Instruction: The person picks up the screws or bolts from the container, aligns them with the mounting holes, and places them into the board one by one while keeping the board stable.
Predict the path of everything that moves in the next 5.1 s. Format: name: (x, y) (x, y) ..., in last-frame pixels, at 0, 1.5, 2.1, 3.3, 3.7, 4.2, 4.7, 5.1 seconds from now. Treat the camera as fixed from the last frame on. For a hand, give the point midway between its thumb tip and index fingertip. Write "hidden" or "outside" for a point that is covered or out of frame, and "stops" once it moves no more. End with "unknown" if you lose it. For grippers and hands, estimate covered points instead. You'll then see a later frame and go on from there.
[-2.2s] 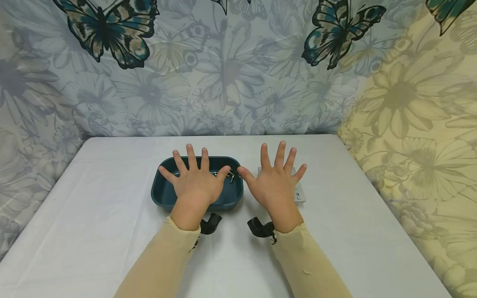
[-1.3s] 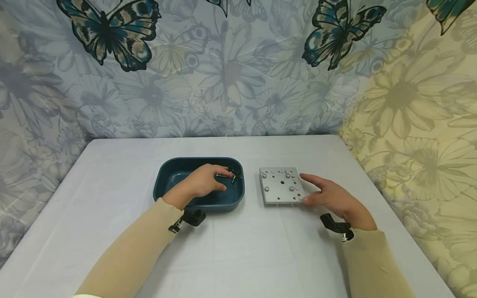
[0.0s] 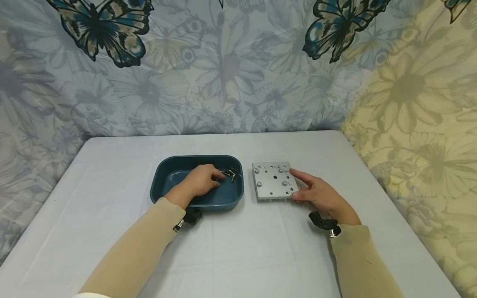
small silver screw: hidden hidden hidden (230, 169) (245, 171) (263, 182) (267, 185) (266, 187)
left hand: (229, 182) (232, 190) (234, 183) (237, 167) (252, 166) (272, 181) (275, 185) (275, 185)

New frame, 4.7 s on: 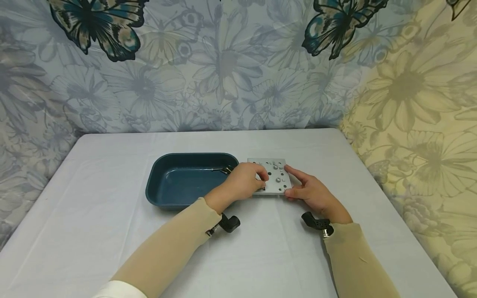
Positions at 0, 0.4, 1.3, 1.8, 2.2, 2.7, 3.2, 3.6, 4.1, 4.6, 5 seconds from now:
left hand: (273, 184) (273, 184) (229, 154) (220, 166) (222, 170) (220, 173) (221, 179) (220, 179) (223, 181) (224, 184) (225, 185)

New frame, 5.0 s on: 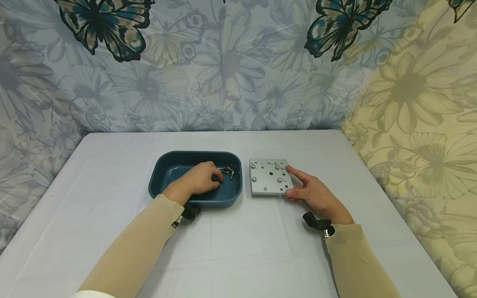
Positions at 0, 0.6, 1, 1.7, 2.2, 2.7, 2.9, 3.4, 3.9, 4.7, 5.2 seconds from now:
small silver screw: hidden hidden (219, 168) (229, 163) (254, 161) (255, 161) (251, 158) (256, 160) stops
left hand: (227, 184) (228, 172) (227, 164) (237, 162) (262, 158) (263, 156) (259, 152) (264, 154) (264, 155) (257, 142) (218, 156)

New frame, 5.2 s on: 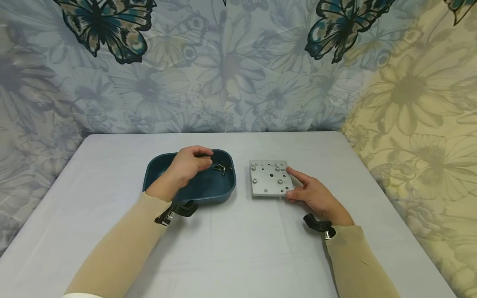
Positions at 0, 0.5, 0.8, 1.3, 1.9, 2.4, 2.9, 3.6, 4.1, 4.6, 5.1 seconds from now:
left hand: (219, 157) (219, 169) (221, 171) (222, 172) (222, 173) (223, 174) (224, 177) (225, 181) (222, 178) (221, 179) (220, 175)

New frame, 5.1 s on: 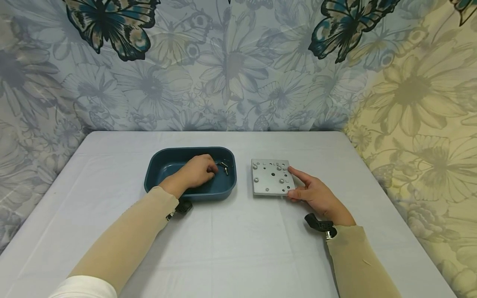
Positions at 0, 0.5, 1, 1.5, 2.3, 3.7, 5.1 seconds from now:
small silver screw: hidden (213, 165) (214, 161) (230, 161) (254, 158) (266, 165) (265, 167)
left hand: (222, 174) (222, 166) (223, 162) (239, 161) (262, 155) (274, 163) (237, 133)

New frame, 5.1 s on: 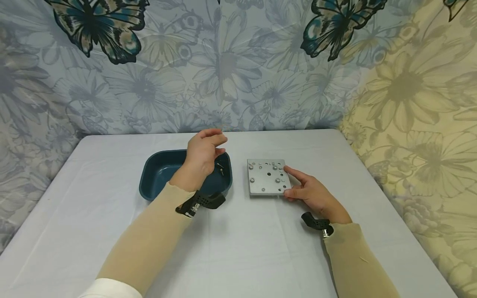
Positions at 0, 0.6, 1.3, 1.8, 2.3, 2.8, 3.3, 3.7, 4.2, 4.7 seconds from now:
small silver screw: hidden hidden hidden hidden hidden hidden hidden (214, 163) (219, 160) (243, 162)
left hand: (230, 133) (227, 167) (221, 169) (214, 171) (214, 174) (214, 175) (216, 175) (221, 159) (226, 156) (250, 155)

